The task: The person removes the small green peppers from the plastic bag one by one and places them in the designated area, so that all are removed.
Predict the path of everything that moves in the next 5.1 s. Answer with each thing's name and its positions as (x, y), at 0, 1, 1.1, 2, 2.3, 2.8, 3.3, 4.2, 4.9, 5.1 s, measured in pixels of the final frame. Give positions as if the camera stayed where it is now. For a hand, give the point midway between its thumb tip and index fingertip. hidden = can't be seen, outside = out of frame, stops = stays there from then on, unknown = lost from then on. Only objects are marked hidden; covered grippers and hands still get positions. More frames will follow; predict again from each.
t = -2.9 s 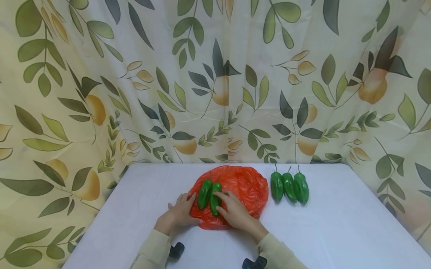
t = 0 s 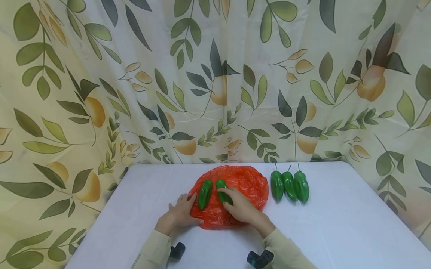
small green pepper: (224, 194) (241, 173) (244, 173) (259, 169) (267, 172) (282, 175) (298, 172) (317, 178) (316, 186) (315, 187)
right hand: (228, 196) (245, 176) (247, 175) (265, 171) (273, 175) (288, 179) (302, 175) (322, 178) (322, 186) (322, 186)

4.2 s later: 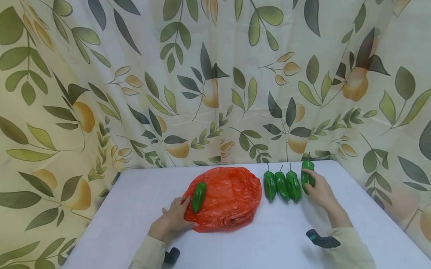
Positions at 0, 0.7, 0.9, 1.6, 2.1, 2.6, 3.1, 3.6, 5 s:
small green pepper: (308, 176) (307, 185) stops
right hand: (312, 176) (313, 185) (313, 185) (312, 183) (311, 179) (301, 174) (285, 174) (266, 181) (220, 194)

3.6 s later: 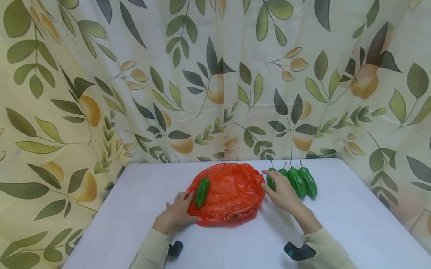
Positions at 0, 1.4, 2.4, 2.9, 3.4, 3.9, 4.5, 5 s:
small green pepper: (203, 192) (203, 192) (203, 192) (202, 192) (207, 192) (210, 191) (214, 192) (223, 188)
right hand: (270, 178) (224, 190) (210, 192) (205, 195) (209, 194) (212, 194) (217, 192) (224, 189)

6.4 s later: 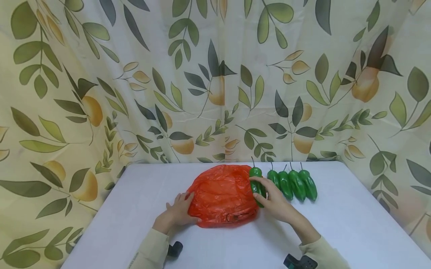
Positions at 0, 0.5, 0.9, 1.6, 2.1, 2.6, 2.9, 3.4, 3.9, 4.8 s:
small green pepper: (258, 186) (268, 182) (277, 177) (286, 174) (295, 172) (306, 171) (309, 173) (318, 174) (326, 177) (324, 186)
right hand: (260, 186) (268, 181) (277, 176) (288, 172) (299, 170) (311, 168) (313, 170) (325, 171) (333, 174) (330, 183)

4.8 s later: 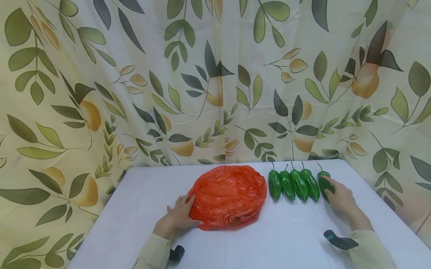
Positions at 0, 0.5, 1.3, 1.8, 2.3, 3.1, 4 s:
right hand: (332, 181) (331, 179) (332, 176) (334, 172) (327, 165) (310, 160) (279, 175)

